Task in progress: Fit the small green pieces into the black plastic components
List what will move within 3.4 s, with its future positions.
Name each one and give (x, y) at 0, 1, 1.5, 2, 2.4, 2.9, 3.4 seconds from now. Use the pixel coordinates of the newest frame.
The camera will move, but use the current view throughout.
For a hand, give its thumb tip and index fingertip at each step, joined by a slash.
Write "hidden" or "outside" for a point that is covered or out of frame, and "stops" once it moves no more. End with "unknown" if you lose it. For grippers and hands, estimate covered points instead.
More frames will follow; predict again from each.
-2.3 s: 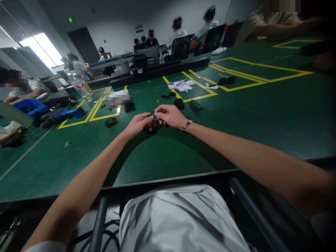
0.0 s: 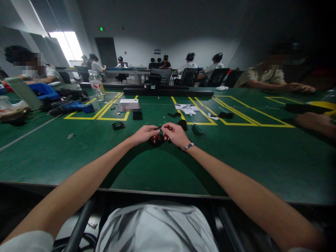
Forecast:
left hand: (161, 131)/(161, 134) (161, 131)/(162, 134) (162, 131)/(161, 135) (160, 130)/(159, 135) (157, 125)/(157, 131) (138, 110)/(148, 115) (144, 110)/(156, 114)
right hand: (162, 129)/(162, 130) (163, 126)/(161, 128) (163, 126)/(163, 133) (162, 133)/(159, 127) (161, 133)/(161, 131) (161, 136)/(159, 134) (155, 138)/(158, 120)

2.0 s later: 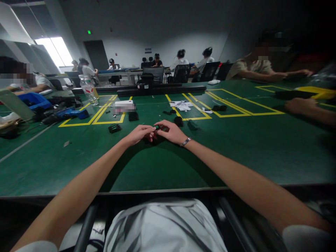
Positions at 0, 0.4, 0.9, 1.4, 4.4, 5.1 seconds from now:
left hand: (155, 130)/(155, 135) (151, 125)/(152, 131) (131, 112)/(142, 116) (137, 112)/(150, 114) (155, 107)/(167, 102) (155, 103)/(165, 99)
right hand: (157, 132)/(154, 127) (157, 133)/(157, 131) (157, 136)/(155, 134) (151, 139)/(152, 120) unknown

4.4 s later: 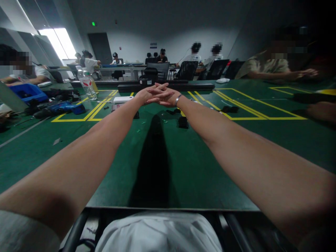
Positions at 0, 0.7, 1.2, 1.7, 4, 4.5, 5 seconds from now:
left hand: (158, 104)/(172, 99) (158, 99)/(170, 96) (173, 131)/(187, 102) unknown

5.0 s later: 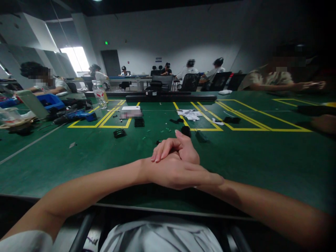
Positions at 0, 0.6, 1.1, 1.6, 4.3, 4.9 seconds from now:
left hand: (197, 177)/(205, 181) (198, 180)/(187, 183) (202, 187)/(184, 191) (195, 188)/(179, 188) (197, 154)/(191, 170) (202, 171)/(214, 180)
right hand: (180, 125)/(166, 157) (176, 137)/(165, 161) (176, 138)/(163, 164) (175, 139)/(164, 164) (154, 215)/(179, 204) (159, 200)/(146, 171)

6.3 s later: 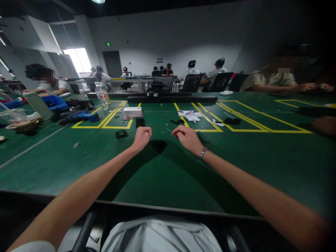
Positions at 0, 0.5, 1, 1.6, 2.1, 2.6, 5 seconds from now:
left hand: (147, 137)/(149, 138) (154, 129)/(158, 132) (171, 147)/(177, 133) (193, 180)/(179, 172) (191, 171)/(184, 175) (190, 166)/(191, 163) (180, 161)/(187, 137)
right hand: (179, 133)/(173, 136) (162, 144)/(161, 136) (172, 128)/(165, 136) (169, 129)/(158, 139) (177, 133)/(168, 141) (173, 131)/(160, 139) (174, 133)/(167, 142)

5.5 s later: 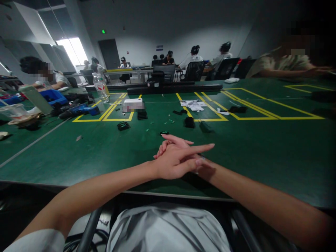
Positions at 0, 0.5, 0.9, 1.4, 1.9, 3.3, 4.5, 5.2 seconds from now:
left hand: (203, 167)/(216, 147) (201, 160)/(215, 151) (176, 133)/(176, 134) (164, 137)/(165, 133) (164, 136)/(165, 132) (169, 140)/(167, 133) (171, 140)/(172, 134) (171, 140)/(172, 134)

